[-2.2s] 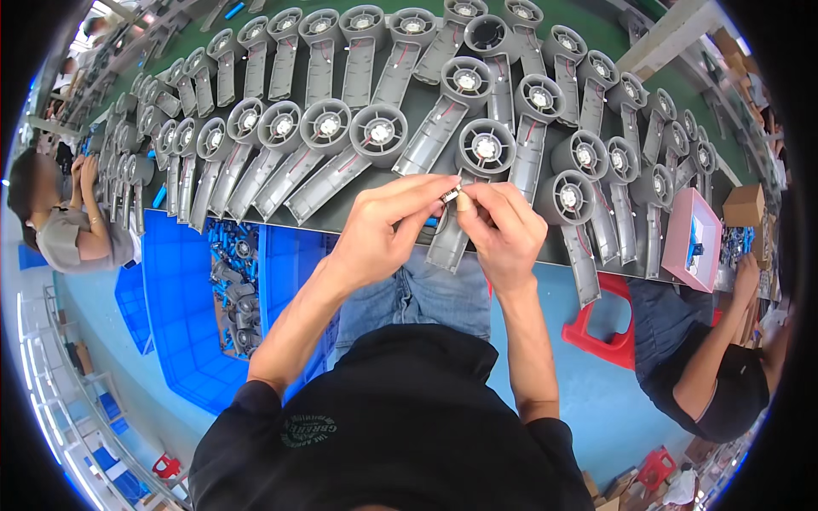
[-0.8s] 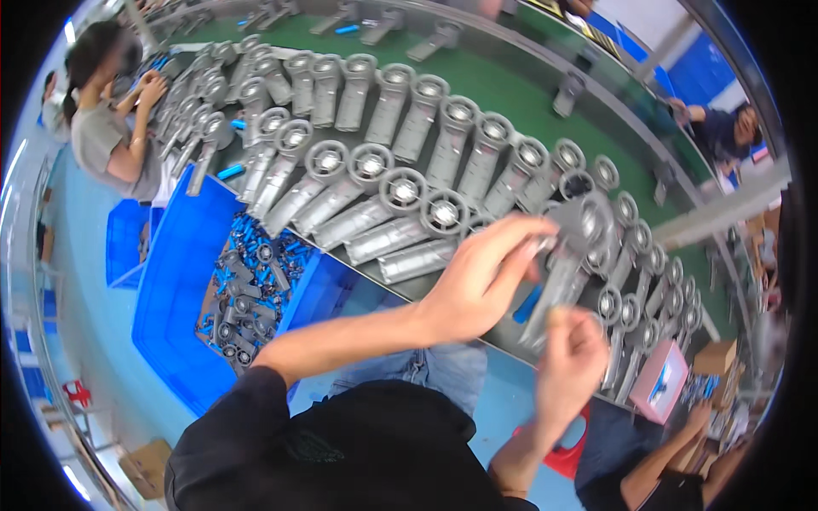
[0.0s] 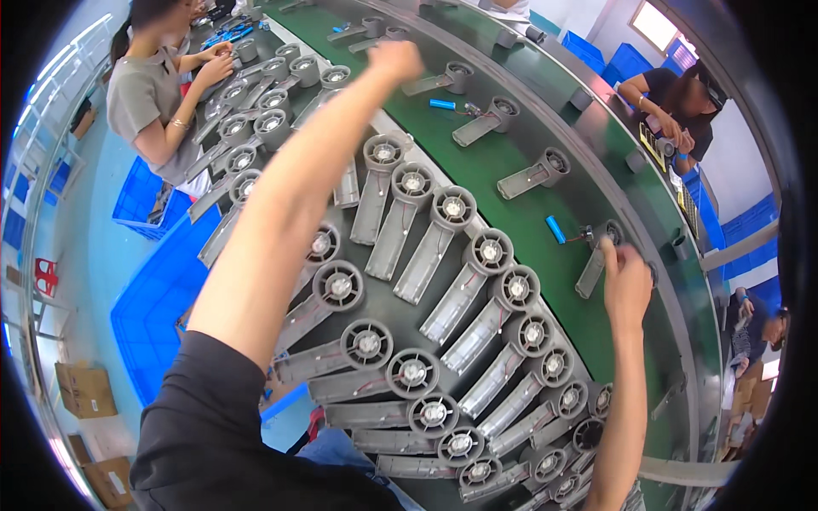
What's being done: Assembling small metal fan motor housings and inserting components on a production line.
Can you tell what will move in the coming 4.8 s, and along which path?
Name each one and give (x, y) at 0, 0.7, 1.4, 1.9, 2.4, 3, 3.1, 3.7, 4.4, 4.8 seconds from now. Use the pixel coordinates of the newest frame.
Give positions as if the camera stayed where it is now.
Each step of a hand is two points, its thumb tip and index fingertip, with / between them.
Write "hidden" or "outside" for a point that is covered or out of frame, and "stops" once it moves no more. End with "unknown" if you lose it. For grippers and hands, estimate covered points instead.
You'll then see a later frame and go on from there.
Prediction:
gray fan housing: (441, 79) (446, 74) (660, 397) outside outside stops
gray fan housing: (360, 29) (372, 33) (198, 156) (243, 293) hidden hidden hidden hidden hidden hidden
left hand: (412, 64)/(405, 59) (358, 48)/(358, 42) (171, 221)/(169, 200) (256, 310)/(252, 309) (256, 316)/(248, 301) outside outside outside outside outside/(488, 502)
right hand: (606, 240)/(613, 257) (419, 82)/(424, 85) (651, 426)/(655, 392) outside outside outside outside outside outside (479, 506)/(488, 508)

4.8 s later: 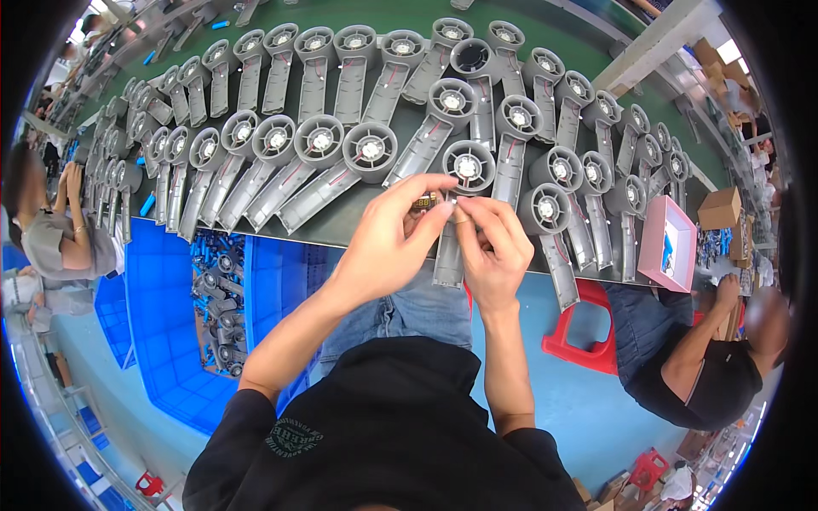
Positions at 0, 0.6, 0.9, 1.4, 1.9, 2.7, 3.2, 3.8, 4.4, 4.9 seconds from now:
gray fan housing: (460, 202) (453, 203) (454, 202) (450, 203) (449, 200) outside outside outside stops
blue battery with circuit board: (428, 202) (438, 208) (440, 208) (424, 239) (425, 242) (295, 6) outside stops
gray fan housing: hidden hidden hidden hidden hidden (159, 40) (159, 40) (150, 27) (412, 204) (447, 202)
blue battery with circuit board: hidden hidden hidden hidden hidden hidden hidden hidden (667, 245) (648, 223)
left hand: (445, 212)/(450, 192) (435, 226)/(449, 189) (427, 224)/(447, 192) (423, 223)/(446, 197) (423, 217)/(446, 195) outside (159, 53)/(150, 52) (143, 34)/(140, 34) (375, 290)/(387, 256) (440, 288)/(433, 242)
right hand: (459, 212)/(464, 202) (455, 209)/(459, 202) (455, 209)/(459, 201) (452, 212)/(461, 205) (452, 212)/(461, 203) outside/(387, 1) outside (538, 30)/(545, 42) (667, 248)/(673, 235) (668, 245)/(671, 228)

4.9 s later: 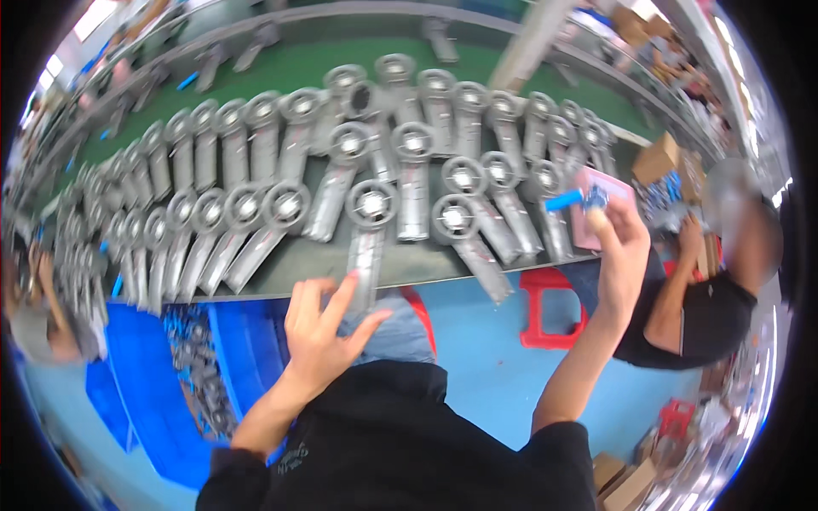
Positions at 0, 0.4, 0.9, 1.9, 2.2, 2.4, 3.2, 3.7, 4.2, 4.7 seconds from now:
blue battery with circuit board: (564, 201) (336, 269) (341, 264) (337, 261) (346, 259) (353, 246) (358, 257) (353, 262) stops
left hand: (377, 312)/(358, 273) (327, 278)/(333, 251) (351, 264)/(349, 261) (351, 258)/(349, 242) (346, 256)/(352, 230) (348, 259)/(355, 228) (349, 262)/(357, 234) (345, 260)/(354, 230) stops
right hand: (588, 214)/(591, 197) (383, 265)/(377, 248) (380, 260)/(389, 257) (375, 252)/(374, 243) (376, 245)/(379, 241) (373, 243)/(377, 242) (372, 242)/(375, 241) (371, 241)/(374, 236) stops

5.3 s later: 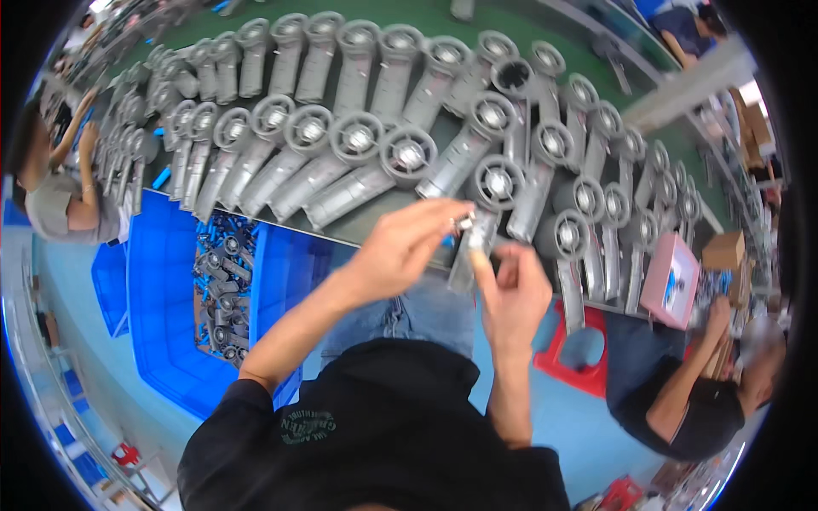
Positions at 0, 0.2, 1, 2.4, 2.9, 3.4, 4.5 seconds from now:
gray fan housing: (484, 217) (488, 231) outside stops
blue battery with circuit board: (449, 239) (481, 219) (245, 10) stops
gray fan housing: hidden hidden hidden outside outside (555, 90) (502, 261)
left hand: (446, 232)/(471, 210) (461, 221)/(487, 201) outside (186, 34)/(175, 35) (177, 32)/(179, 24) (101, 215)/(97, 218) (177, 268)/(176, 267)
right hand: (486, 258)/(496, 259) (497, 285)/(495, 291) outside outside (525, 12)/(518, 25) (560, 170)/(539, 175) (498, 319)/(487, 312)

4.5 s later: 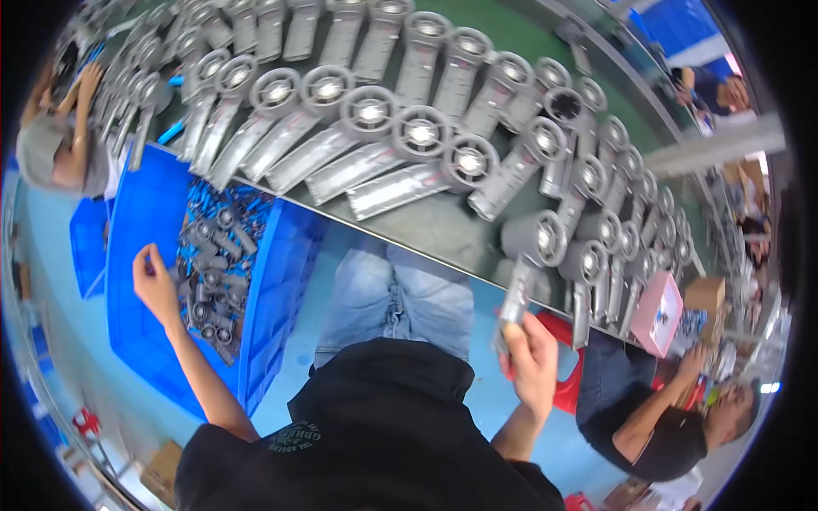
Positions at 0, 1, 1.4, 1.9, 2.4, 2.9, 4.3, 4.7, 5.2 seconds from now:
gray fan housing: (525, 270) (509, 243) (509, 243) (509, 243) (509, 243) (506, 243) (508, 246) stops
blue battery with circuit board: hidden (653, 287) (697, 295) (581, 262) hidden hidden (469, 242) (449, 272) (449, 275)
left hand: (154, 249)/(153, 248) (467, 270)/(480, 267) (507, 270)/(520, 264) (527, 288)/(542, 255) (475, 267)/(488, 261) (495, 272)/(494, 260) (467, 259)/(481, 229) (461, 259)/(479, 230) (460, 256)/(480, 232)
right hand: (508, 324)/(495, 316) (653, 291)/(656, 286) (691, 289)/(696, 277) (589, 256)/(582, 237) (502, 271)/(509, 269) (507, 257)/(499, 257) (487, 248)/(494, 243) stops

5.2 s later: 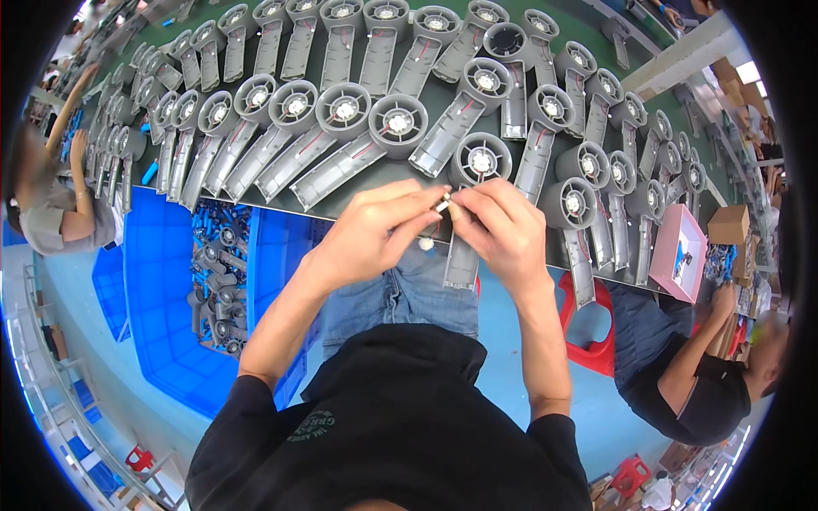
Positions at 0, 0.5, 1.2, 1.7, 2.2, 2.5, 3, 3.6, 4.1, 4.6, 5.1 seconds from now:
gray fan housing: (472, 198) (501, 171) outside outside outside outside outside hidden hidden hidden hidden
blue battery with circuit board: (426, 241) (461, 148) outside outside outside outside outside hidden hidden hidden hidden
gray fan housing: hidden hidden outside (164, 6) (318, 42) (463, 181) (479, 187) (479, 190) (479, 190) (475, 192) (480, 187)
blue battery with circuit board: hidden hidden hidden hidden hidden (689, 254) (696, 227) hidden hidden (441, 190) (463, 201)
left hand: (429, 219)/(445, 190) (454, 158)/(466, 128) outside (175, 9)/(173, 7) (237, 118)/(244, 82) (431, 253)/(449, 218) (467, 266)/(465, 224) (436, 192)/(453, 182) (481, 202)/(485, 189) (456, 198)/(455, 175) (445, 214)/(467, 178)
right hand: (458, 202)/(465, 195) (509, 238)/(513, 239) outside/(493, 5) (606, 26)/(615, 39) (679, 258)/(682, 258) (697, 243)/(699, 245) (721, 240)/(703, 216) (513, 241)/(517, 225) (489, 206)/(493, 192) (477, 196)/(484, 183) (476, 195)/(482, 185)

